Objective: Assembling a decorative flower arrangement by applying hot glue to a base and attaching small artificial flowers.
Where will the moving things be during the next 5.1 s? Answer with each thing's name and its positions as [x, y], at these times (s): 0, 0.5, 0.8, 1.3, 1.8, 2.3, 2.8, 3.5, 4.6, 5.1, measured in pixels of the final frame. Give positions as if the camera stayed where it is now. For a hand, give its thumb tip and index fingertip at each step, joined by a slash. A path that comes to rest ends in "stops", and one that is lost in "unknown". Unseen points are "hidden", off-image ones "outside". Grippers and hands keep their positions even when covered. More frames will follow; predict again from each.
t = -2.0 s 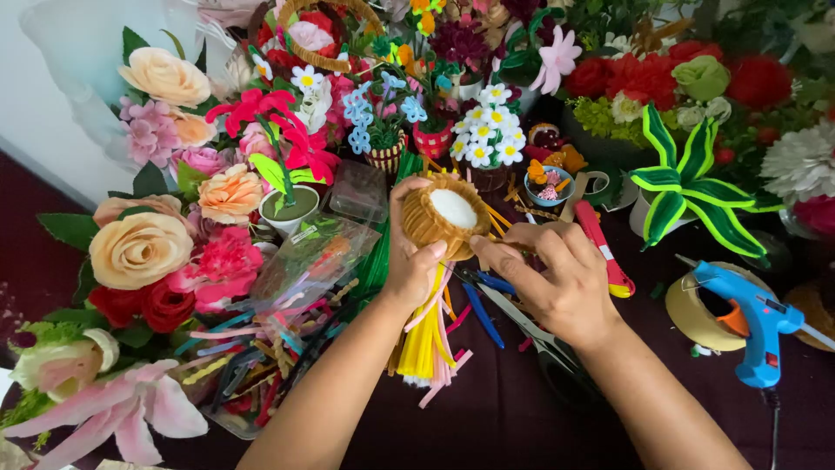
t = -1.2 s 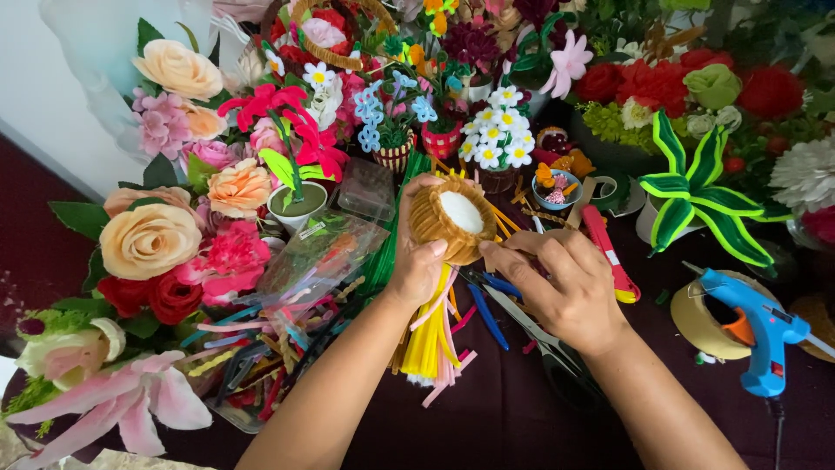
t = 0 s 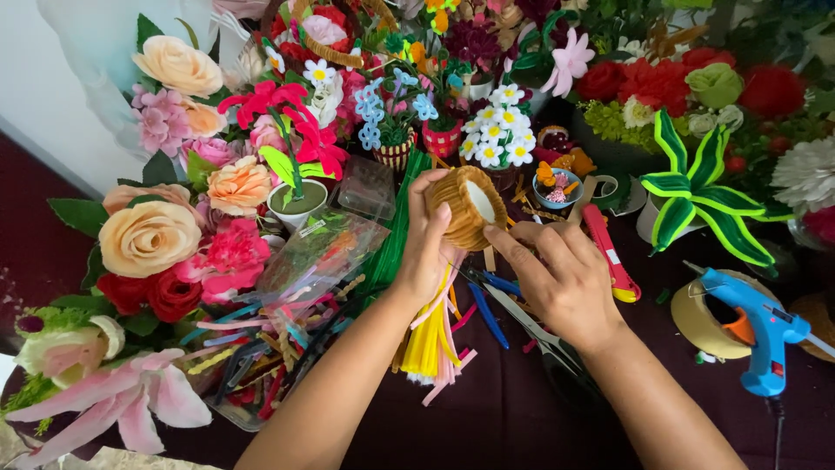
small brown pipe-cleaner basket with twisted trim: [465, 209] [470, 211] [472, 214] [470, 213] [469, 213] [484, 227] [501, 251] [487, 222] [470, 218] [472, 221]
blue hot glue gun: [754, 317] [754, 317] [754, 317] [754, 317] [754, 317] [754, 317] [754, 317] [760, 315] [591, 251] [580, 238]
left hand: [449, 215]/[443, 179] [494, 243]/[439, 176] [498, 245]/[458, 199] [498, 241]/[471, 202] [491, 241]/[490, 207] [503, 251]/[502, 210] [513, 271]/[520, 230] [478, 227]/[481, 192] [493, 234]/[475, 190] [497, 243]/[481, 196]
right hand: [528, 239]/[492, 231] [525, 239]/[494, 229] [531, 237]/[498, 225] [531, 235]/[502, 226] [527, 232]/[499, 224] [532, 251]/[517, 217] [520, 205]/[520, 222] [768, 327]/[779, 383] [595, 288]/[608, 236] [583, 271]/[594, 225]

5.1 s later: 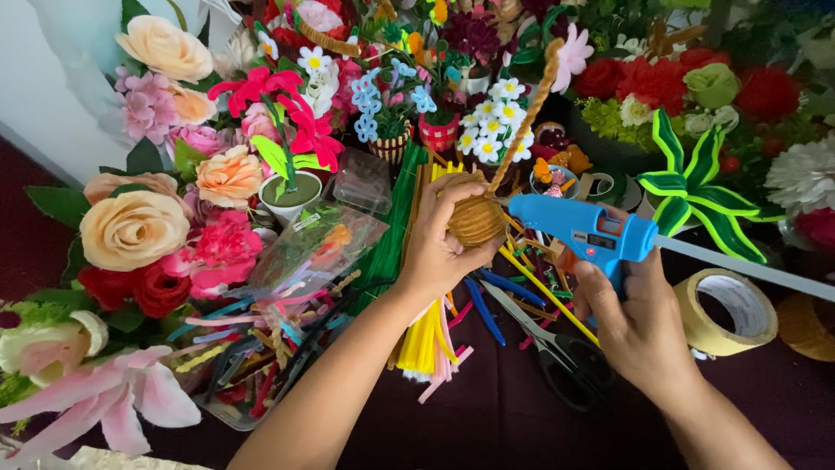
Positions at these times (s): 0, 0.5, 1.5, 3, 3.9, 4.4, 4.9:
blue hot glue gun: [587, 235] [586, 235] [589, 240] [589, 244] [585, 249] stops
left hand: [497, 239]/[482, 191] [495, 239]/[483, 192] [495, 238]/[480, 190] [494, 236]/[476, 191] [490, 231]/[466, 185] [488, 229]/[464, 183] [487, 228]/[462, 179]
right hand: [585, 268]/[596, 222] [588, 268]/[596, 222] [590, 275]/[601, 232] [584, 283]/[598, 235] [580, 288]/[594, 241] [582, 289]/[601, 247] [585, 290]/[603, 242]

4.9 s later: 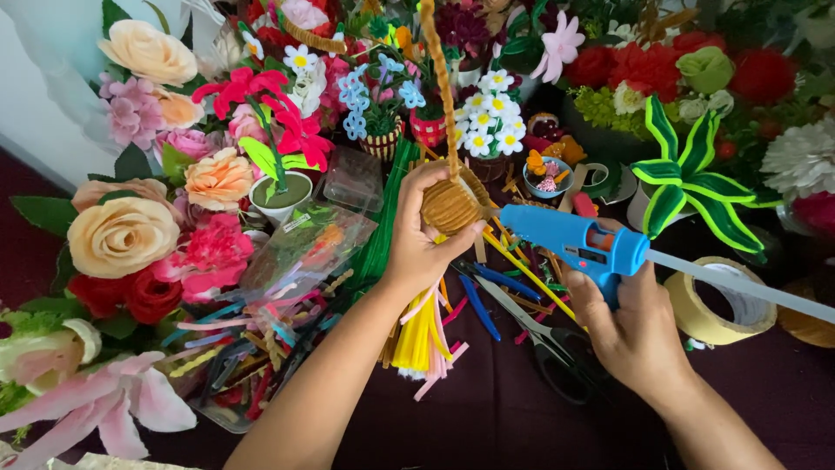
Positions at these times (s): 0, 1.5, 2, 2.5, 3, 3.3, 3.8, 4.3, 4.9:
left hand: [478, 223]/[450, 175] [471, 219]/[440, 172] [470, 219]/[438, 170] [463, 215]/[435, 168] [461, 213]/[435, 165] [458, 211]/[436, 163] [454, 206]/[437, 162] stops

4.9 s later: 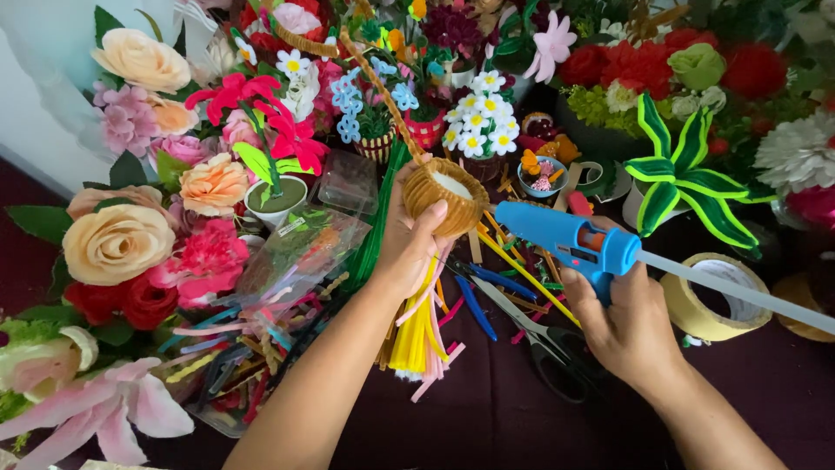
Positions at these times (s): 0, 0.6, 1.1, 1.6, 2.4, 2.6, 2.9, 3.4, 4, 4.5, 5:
blue hot glue gun: [571, 242] [573, 242] [588, 233] [576, 236] [574, 237] [577, 240] [572, 240] [578, 241] [568, 239] [569, 243] [576, 245]
left hand: [445, 203]/[426, 160] [441, 202]/[425, 161] [437, 201]/[426, 159] [440, 204]/[431, 164] [452, 206]/[440, 165] [448, 204]/[437, 162] [455, 212]/[440, 165] [460, 217]/[441, 171] [467, 222]/[450, 171] [463, 221]/[444, 170] [460, 217]/[444, 167]
right hand: [570, 278]/[586, 231] [574, 280]/[591, 234] [583, 270]/[592, 225] [574, 271]/[574, 247] [573, 274]/[581, 234] [576, 276]/[587, 237] [571, 277]/[583, 229] [576, 280]/[591, 238] [569, 277]/[584, 233] [569, 280]/[582, 240] [575, 284]/[591, 243]

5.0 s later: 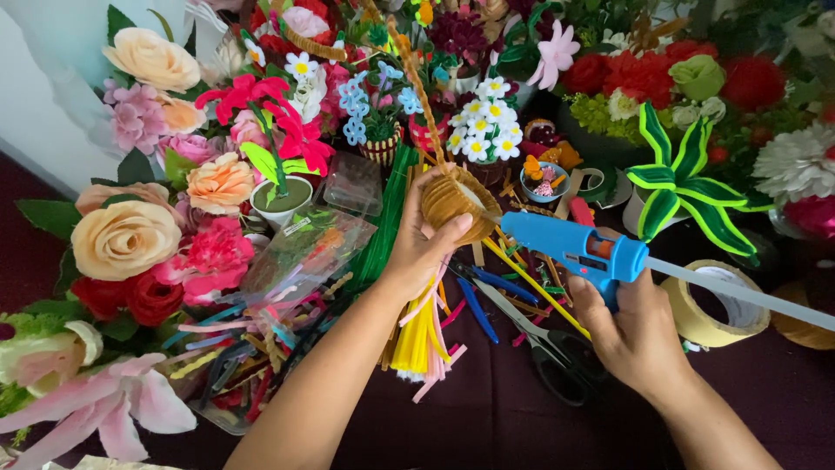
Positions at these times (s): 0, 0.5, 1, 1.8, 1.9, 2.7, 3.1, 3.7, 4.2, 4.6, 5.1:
small brown pipe-cleaner basket with twisted trim: [459, 205] [456, 204] [468, 210] [467, 211] [466, 212] [442, 203] [436, 198] [445, 197] [444, 196] [445, 199] [450, 203]
blue hot glue gun: [579, 249] [666, 269] [770, 308] [739, 303] [729, 297] [748, 312] stops
left hand: [465, 220]/[450, 171] [460, 209]/[448, 171] [481, 247]/[456, 184] [481, 247]/[456, 186] [484, 240]/[464, 188] [461, 228]/[465, 196] [466, 218]/[426, 179] [467, 228]/[418, 169] [456, 226]/[418, 168] [449, 225]/[418, 165] [450, 229]/[427, 166]
right hand: [578, 288]/[593, 248] [675, 290]/[623, 289] [781, 309]/[752, 364] [739, 287]/[793, 324] [747, 274]/[773, 301] [509, 233]/[498, 220] [488, 248]/[475, 241] [502, 239]/[485, 238] [508, 236]/[482, 233] [516, 234]/[486, 228] [522, 230]/[485, 225]

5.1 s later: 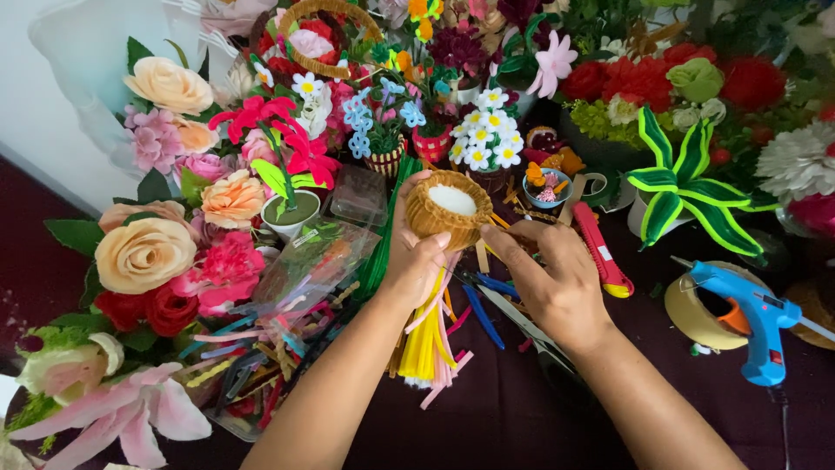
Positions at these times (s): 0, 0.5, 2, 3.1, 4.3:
small brown pipe-cleaner basket with twisted trim: [449, 210] [447, 210] [444, 222] [445, 223] [464, 231]
left hand: [450, 235]/[426, 175] [452, 236]/[427, 171] [437, 227]/[438, 183] [410, 199]/[444, 184] [452, 215]/[458, 194]
right hand: [519, 234]/[483, 230] [518, 235]/[487, 229] [507, 257]/[474, 252] [501, 255]/[484, 254] [496, 237]/[491, 232]

